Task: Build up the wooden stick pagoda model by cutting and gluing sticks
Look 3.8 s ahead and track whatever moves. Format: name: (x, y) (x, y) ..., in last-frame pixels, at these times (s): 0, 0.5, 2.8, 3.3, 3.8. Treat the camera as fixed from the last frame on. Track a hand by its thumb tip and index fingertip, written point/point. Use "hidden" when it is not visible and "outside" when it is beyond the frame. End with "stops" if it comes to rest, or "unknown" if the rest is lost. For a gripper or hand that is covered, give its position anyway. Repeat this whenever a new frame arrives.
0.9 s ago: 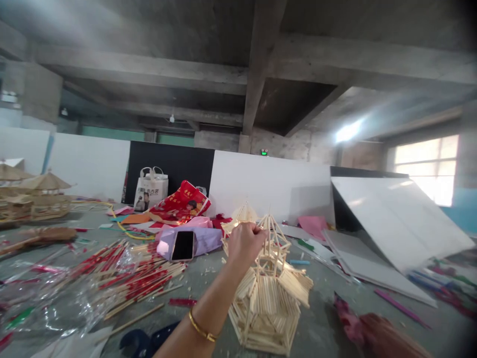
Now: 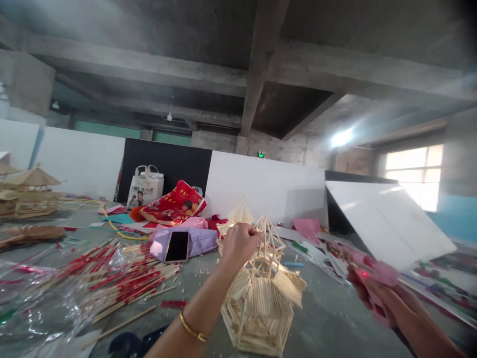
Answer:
pink hot glue gun: (370, 272) (304, 239) (294, 239) (294, 243) (310, 272)
right hand: (359, 273)/(343, 273) (302, 254)/(299, 262) (289, 253)/(295, 269) (289, 256)/(294, 272) (302, 288)/(304, 298)

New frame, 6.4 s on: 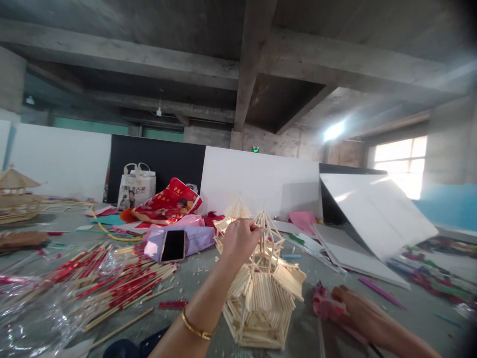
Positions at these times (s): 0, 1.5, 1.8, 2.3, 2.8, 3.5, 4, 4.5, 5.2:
pink hot glue gun: (329, 307) (342, 324) stops
right hand: (335, 307)/(333, 304) (267, 252)/(269, 246) (267, 252)/(269, 246) (268, 253)/(270, 245) (266, 255)/(267, 246) (264, 254)/(264, 247) (269, 261)/(267, 250) (267, 261)/(265, 251) (280, 268)/(274, 253)

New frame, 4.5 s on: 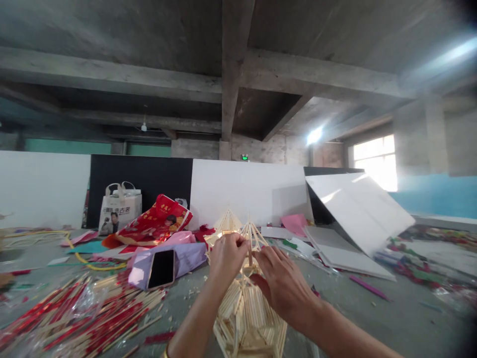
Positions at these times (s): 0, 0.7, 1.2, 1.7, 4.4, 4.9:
thin wooden stick: outside outside outside outside outside (113, 357)
short wooden stick piece: (249, 246) (244, 236) hidden hidden hidden hidden
left hand: (247, 241)/(247, 248) (243, 236)/(242, 244) (210, 274)/(210, 283) (241, 256)/(248, 239) unknown
right hand: (255, 274)/(252, 264) (267, 280)/(261, 265) unknown

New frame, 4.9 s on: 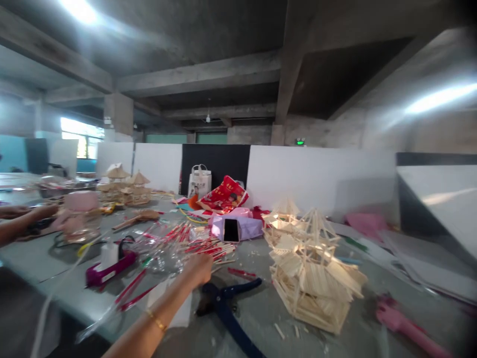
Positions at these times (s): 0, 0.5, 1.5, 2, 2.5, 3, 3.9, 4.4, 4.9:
thin wooden stick: (213, 268) (285, 254) (290, 253) (299, 238) (288, 215) (305, 217) (310, 219) (314, 222) (302, 214)
left hand: (206, 272)/(207, 275) (290, 245)/(287, 245) (293, 246)/(289, 253) (303, 228)/(301, 235) (293, 217)/(293, 222) (311, 219)/(306, 227) (314, 219)/(308, 223) (315, 220)/(310, 224) (310, 213)/(303, 221)

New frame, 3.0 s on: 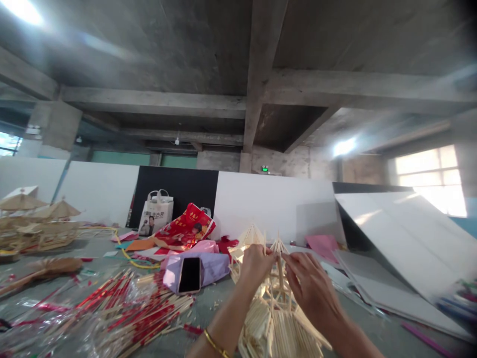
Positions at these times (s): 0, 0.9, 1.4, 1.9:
right hand: (289, 269)/(280, 258) (288, 271)/(279, 262) (290, 277)/(281, 266) (302, 284)/(292, 268)

